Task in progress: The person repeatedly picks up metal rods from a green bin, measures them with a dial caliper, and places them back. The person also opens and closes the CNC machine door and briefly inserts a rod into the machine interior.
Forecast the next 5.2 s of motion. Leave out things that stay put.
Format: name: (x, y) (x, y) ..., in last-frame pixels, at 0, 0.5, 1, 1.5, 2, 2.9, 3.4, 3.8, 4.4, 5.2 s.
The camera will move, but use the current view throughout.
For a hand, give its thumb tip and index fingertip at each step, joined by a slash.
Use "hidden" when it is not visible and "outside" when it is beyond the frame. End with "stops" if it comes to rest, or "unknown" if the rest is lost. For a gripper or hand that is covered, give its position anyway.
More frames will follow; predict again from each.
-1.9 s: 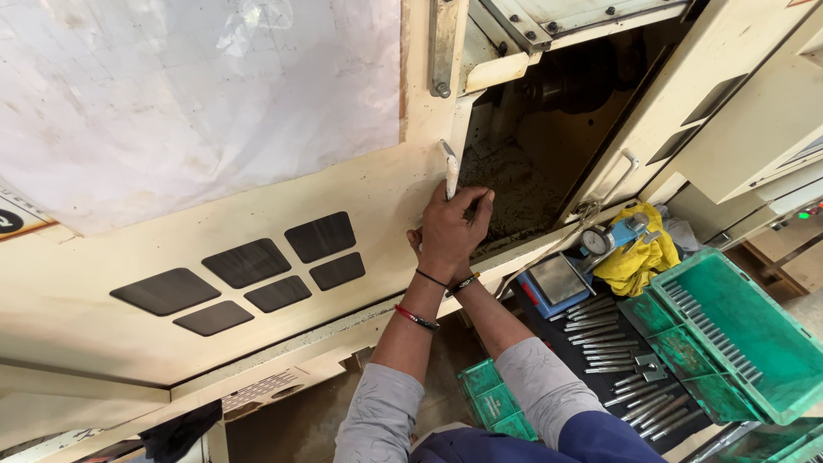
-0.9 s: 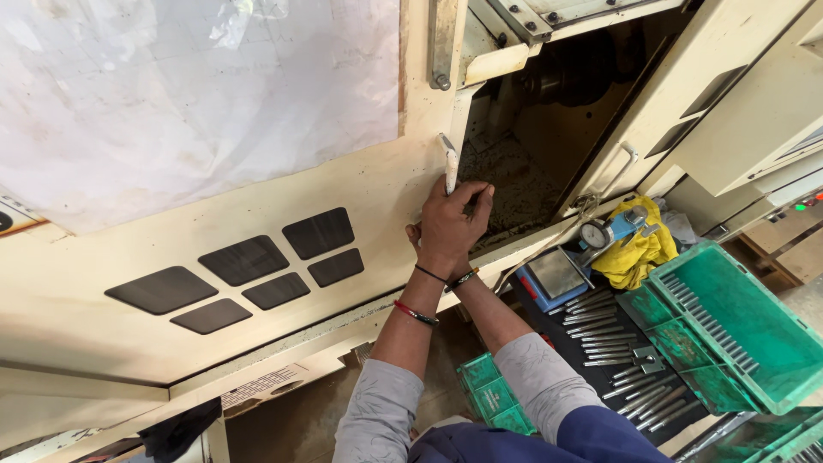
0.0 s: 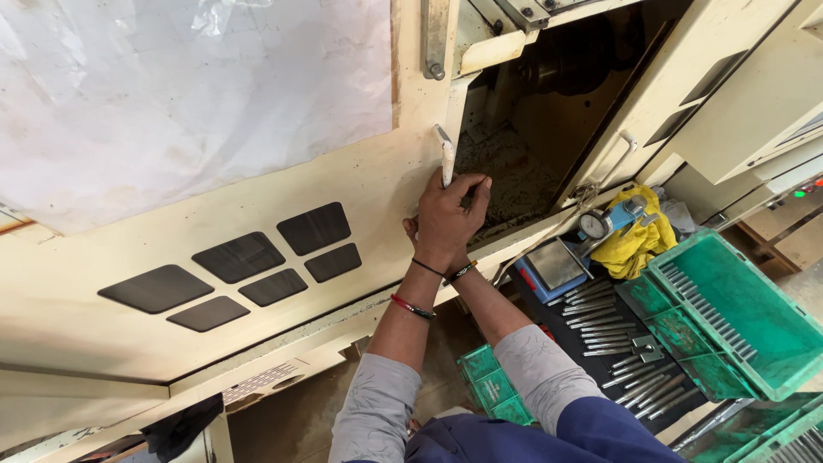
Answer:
cream sliding CNC machine door: (249, 185) (250, 184) (250, 183) (251, 184) (251, 184) (253, 188) (250, 188) (252, 181) (230, 179) (251, 178)

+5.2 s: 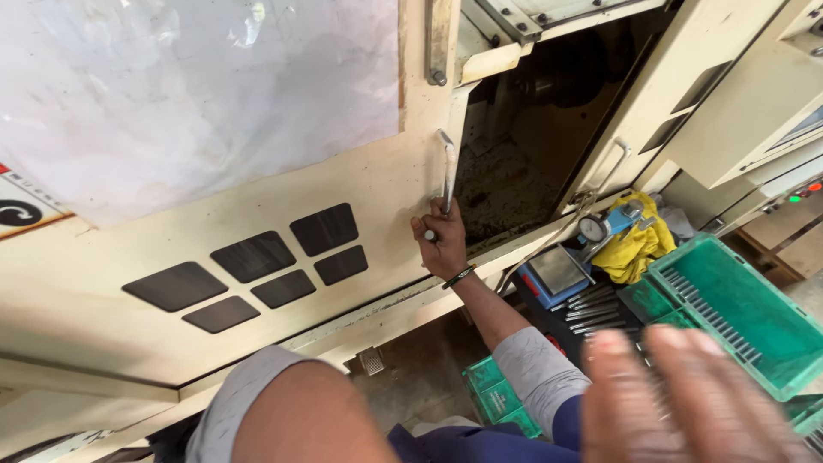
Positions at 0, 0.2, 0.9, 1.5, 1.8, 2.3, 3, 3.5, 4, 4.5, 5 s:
cream sliding CNC machine door: (260, 186) (257, 188) (247, 188) (233, 183) (230, 186) (235, 188) (242, 188) (243, 188) (244, 193) (234, 196) (113, 237)
left hand: (619, 391)/(617, 368) (620, 397)/(617, 371) (601, 386)/(596, 353) (557, 247)/(539, 214) (498, 199)/(478, 162) (477, 189)/(479, 179) (475, 189)/(477, 181) (476, 191)/(478, 183) (475, 193)/(476, 184) (465, 189)/(466, 181) (360, 216)/(334, 215)
right hand: (413, 220)/(422, 228) (412, 222)/(421, 228) (411, 220)/(420, 226) (408, 217)/(418, 222) (405, 219)/(416, 221) (406, 221)/(415, 222) (405, 227)/(416, 223) (407, 229)/(417, 228) (409, 227)/(418, 221) (411, 240)/(411, 227) (355, 276)/(352, 259)

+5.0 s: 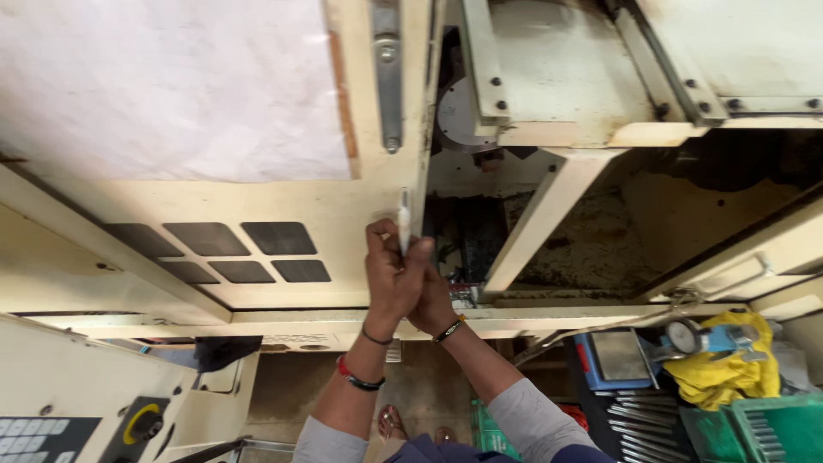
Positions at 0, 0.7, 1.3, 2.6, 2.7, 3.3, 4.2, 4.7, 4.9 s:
cream sliding CNC machine door: (212, 183) outside outside outside outside outside outside (80, 180) (132, 194)
steel rod: hidden (341, 206) (316, 170) (312, 143) (310, 143) (318, 146) (307, 141) stops
steel rod: hidden (329, 150) (337, 152) (318, 204) (317, 206) (332, 212) (359, 206) (291, 337) (263, 376)
left hand: (424, 242)/(400, 231) (151, 258)/(185, 260) (113, 254)/(145, 261) (114, 263)/(147, 275) (115, 263)/(147, 273) (121, 258)/(154, 271) (112, 242)/(131, 246) (134, 211)/(143, 207) (147, 210)/(152, 207)
right hand: (401, 285)/(406, 268) (375, 188)/(386, 184) (334, 145)/(343, 150) (321, 168)/(340, 149) (320, 171)/(339, 149) (333, 171)/(345, 155) (337, 161)/(346, 158) (272, 342)/(275, 341) (237, 423)/(248, 408)

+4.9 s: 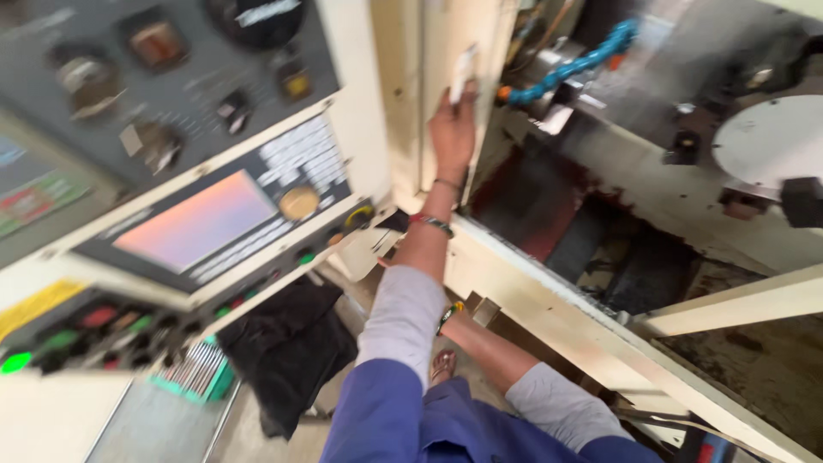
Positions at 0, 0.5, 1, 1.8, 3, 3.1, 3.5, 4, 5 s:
cream sliding CNC machine door: (444, 71) (501, 77) (555, 102) (600, 145) (636, 175) (628, 177) (640, 228) stops
steel rod: (432, 269) (330, 322) (371, 299) outside outside outside outside outside outside
left hand: (469, 88)/(463, 88) (551, 143)/(538, 149) (663, 213)/(648, 192) (786, 329)/(753, 312) (759, 424)/(747, 336) (755, 421)/(740, 334) (789, 435)/(786, 344) outside/(785, 415) outside
right hand: (393, 288)/(399, 284) (319, 313)/(301, 274) (366, 294)/(356, 263) outside outside outside outside outside outside

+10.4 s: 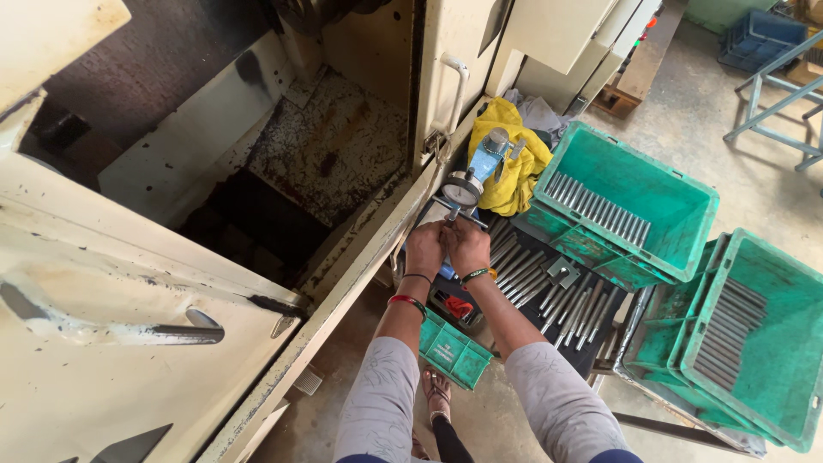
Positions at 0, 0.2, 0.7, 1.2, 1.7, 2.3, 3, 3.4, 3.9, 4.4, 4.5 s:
steel rod: (453, 216) (453, 217) (455, 216) (453, 219) (472, 228) (471, 302) (440, 316) (415, 305) (310, 398) (296, 441) (314, 453)
metal block gauge: (563, 271) (563, 271) (563, 271) (563, 271) (563, 271) (557, 265) (541, 283) (463, 306) (390, 394) (352, 448) (354, 459)
left hand: (445, 230)/(447, 224) (444, 230)/(447, 223) (442, 232)/(447, 221) (445, 238)/(448, 220) (475, 234)/(474, 227) (483, 309)/(477, 298) (456, 329)/(453, 324) (451, 314)/(429, 308) (350, 389)/(332, 394) outside/(285, 432) outside/(294, 453)
right hand: (447, 228)/(449, 219) (448, 228)/(450, 220) (444, 231)/(452, 216) (449, 239)/(459, 221) (516, 290)/(515, 290) (535, 269)/(563, 248) (527, 269)/(530, 265) (466, 296)/(462, 286) (402, 334)/(377, 356) (357, 380)/(350, 398) (356, 380)/(348, 404)

